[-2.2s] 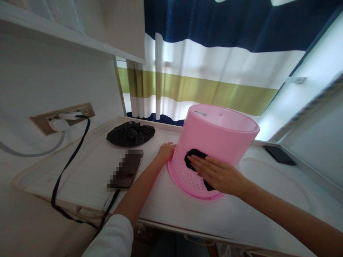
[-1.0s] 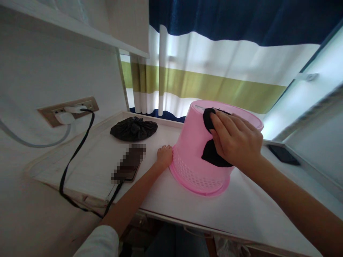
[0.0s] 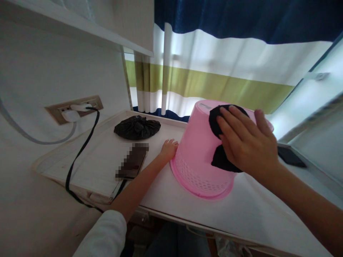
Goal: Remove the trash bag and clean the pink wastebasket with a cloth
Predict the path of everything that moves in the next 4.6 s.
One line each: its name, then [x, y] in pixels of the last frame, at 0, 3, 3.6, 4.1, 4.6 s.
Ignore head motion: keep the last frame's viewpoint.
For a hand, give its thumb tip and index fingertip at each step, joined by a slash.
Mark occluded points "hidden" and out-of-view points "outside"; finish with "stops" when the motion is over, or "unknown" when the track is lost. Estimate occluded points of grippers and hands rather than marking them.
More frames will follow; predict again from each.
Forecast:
black cleaning cloth: [226, 137] [229, 138] [226, 123] [217, 122] [216, 134]
pink plastic wastebasket: [212, 148] hidden [207, 157] [208, 147] [211, 144]
right hand: [222, 139]/[214, 121] [221, 125]/[221, 109] [207, 114]/[206, 103] [207, 117]/[199, 101] [209, 140]/[197, 125]

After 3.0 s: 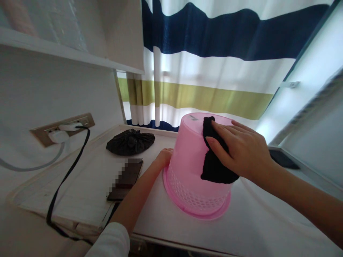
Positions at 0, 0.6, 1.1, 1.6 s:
black cleaning cloth: [218, 153] [213, 140] [205, 138] [206, 149]
pink plastic wastebasket: hidden [203, 168] [203, 158] [206, 154]
right hand: [209, 142]/[208, 125] [195, 132]/[193, 120] [196, 133]/[187, 118] [200, 155]/[187, 142]

